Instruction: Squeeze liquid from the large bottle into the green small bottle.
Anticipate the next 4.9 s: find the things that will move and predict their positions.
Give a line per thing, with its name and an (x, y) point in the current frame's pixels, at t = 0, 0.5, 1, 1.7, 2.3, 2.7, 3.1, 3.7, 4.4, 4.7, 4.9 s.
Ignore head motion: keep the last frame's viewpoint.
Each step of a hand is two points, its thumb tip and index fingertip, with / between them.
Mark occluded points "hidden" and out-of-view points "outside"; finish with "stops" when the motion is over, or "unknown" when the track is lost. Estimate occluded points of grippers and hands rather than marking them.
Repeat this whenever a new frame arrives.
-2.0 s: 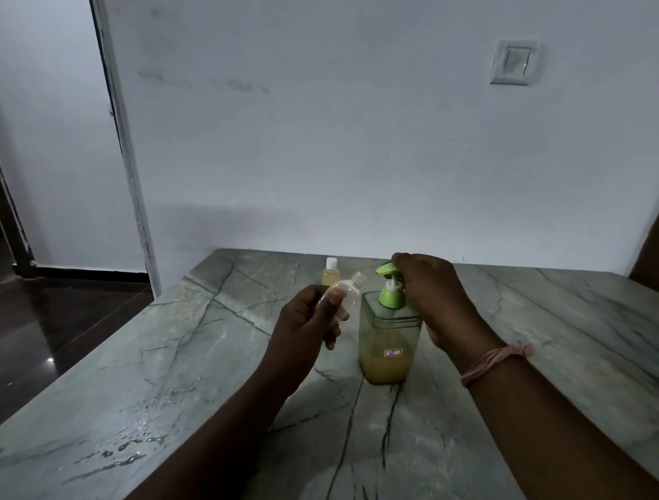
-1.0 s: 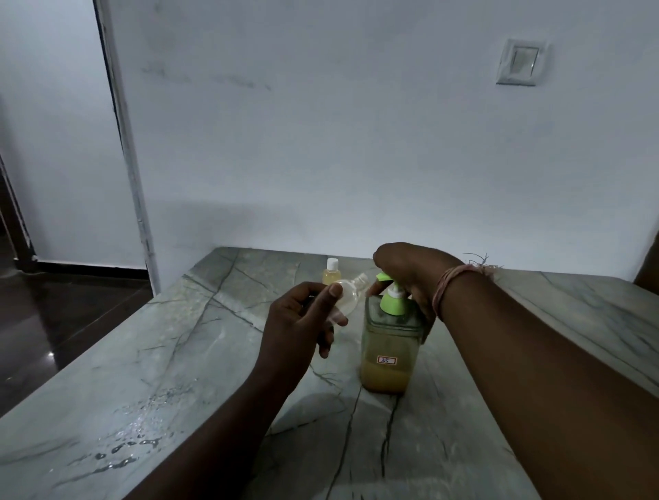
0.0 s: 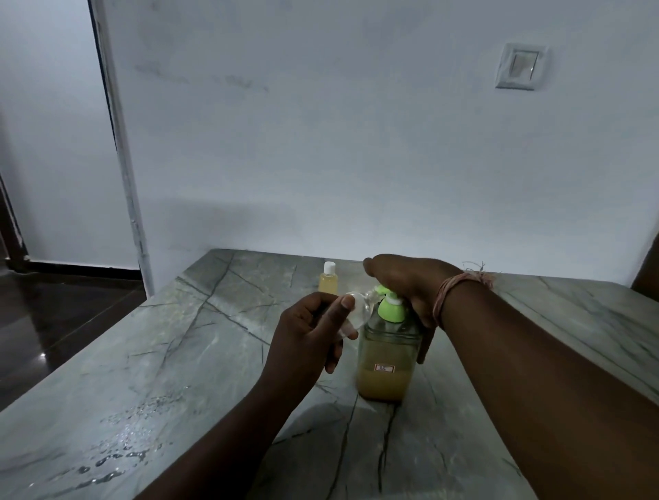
small clear plastic bottle: (353, 310) (353, 312) (351, 312) (346, 306) (342, 304) stops
left hand: (348, 301)/(351, 309) (348, 300)/(351, 310) (347, 297)/(350, 309) (343, 303)/(350, 301) (347, 309)/(345, 289) stops
right hand: (368, 261)/(369, 271) (378, 266)/(383, 277) (384, 265)/(387, 282) (368, 250)/(385, 273) (374, 248)/(385, 270) (370, 248)/(384, 269) (366, 247)/(385, 267) (377, 252)/(386, 267) (377, 255)/(368, 293) (382, 262)/(379, 280) (395, 262)/(391, 269)

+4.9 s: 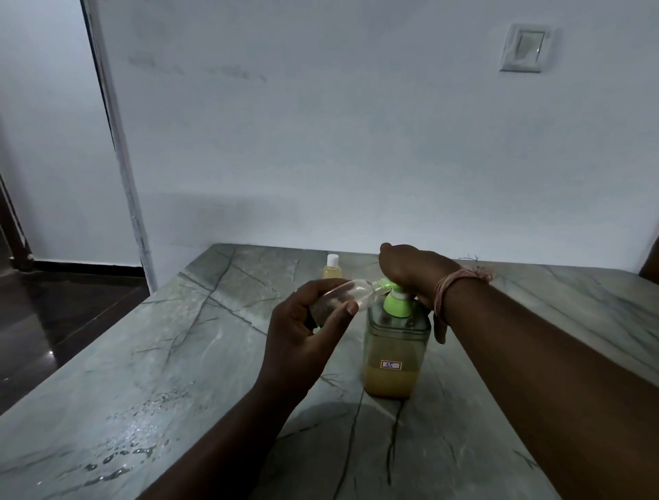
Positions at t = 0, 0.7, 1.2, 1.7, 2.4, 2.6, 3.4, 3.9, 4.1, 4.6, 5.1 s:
left hand: (354, 301)/(350, 282) (353, 305)/(352, 285) (352, 305)/(351, 285) (355, 306)/(351, 284) (359, 309)/(355, 286) stops
right hand: (400, 254)/(396, 261) (383, 239)/(397, 251) (375, 239)/(394, 256) (373, 238)/(390, 254) (373, 239)/(392, 256) (374, 240)/(391, 256) (367, 234)/(391, 260) (368, 234)/(389, 259) (377, 237)/(392, 254) (370, 235)/(388, 255) (368, 237)/(386, 256)

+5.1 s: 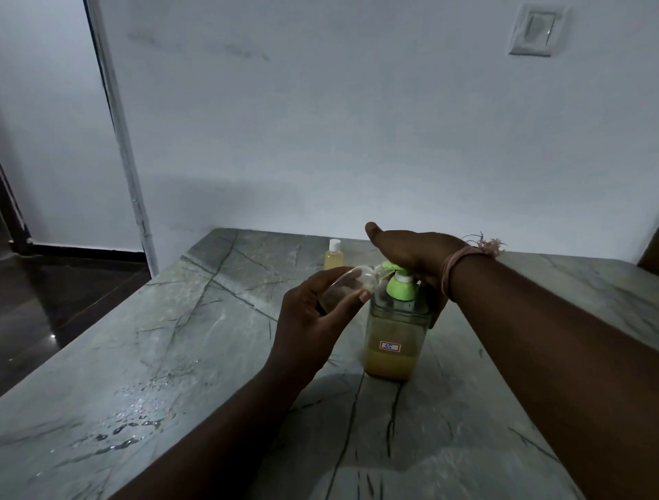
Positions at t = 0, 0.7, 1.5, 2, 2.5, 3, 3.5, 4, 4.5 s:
left hand: (365, 294)/(361, 270) (365, 293)/(361, 270) (363, 292)/(361, 271) (365, 292)/(361, 269) (345, 288)/(351, 275) (332, 279)/(338, 265) (331, 280)/(342, 265) stops
right hand: (371, 221)/(389, 241) (374, 219)/(391, 240) (362, 216)/(387, 256) (366, 218)/(391, 248) (374, 217)/(393, 241) stops

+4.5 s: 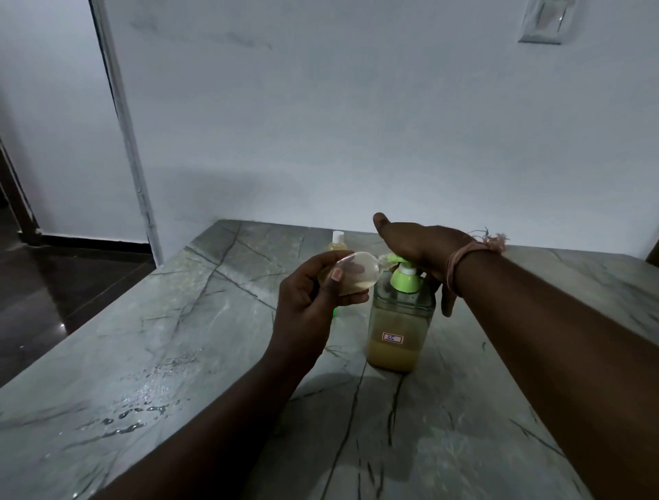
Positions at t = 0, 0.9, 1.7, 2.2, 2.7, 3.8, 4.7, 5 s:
right hand: (384, 213)/(396, 229) (381, 211)/(395, 232) (381, 209)/(396, 237) (379, 208)/(396, 236) (372, 210)/(388, 246) (374, 205)/(391, 240) (364, 209)/(393, 275) (380, 207)/(393, 230)

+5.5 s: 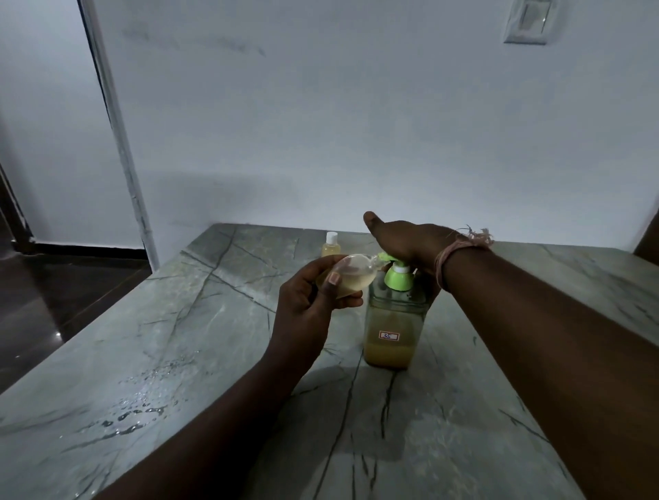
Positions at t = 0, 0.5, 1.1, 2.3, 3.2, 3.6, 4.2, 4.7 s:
right hand: (369, 209)/(384, 231) (368, 209)/(382, 231) (361, 207)/(381, 240) (371, 207)/(384, 229) (364, 214)/(379, 251) (362, 204)/(378, 253) (364, 207)/(378, 239) (367, 201)/(378, 237)

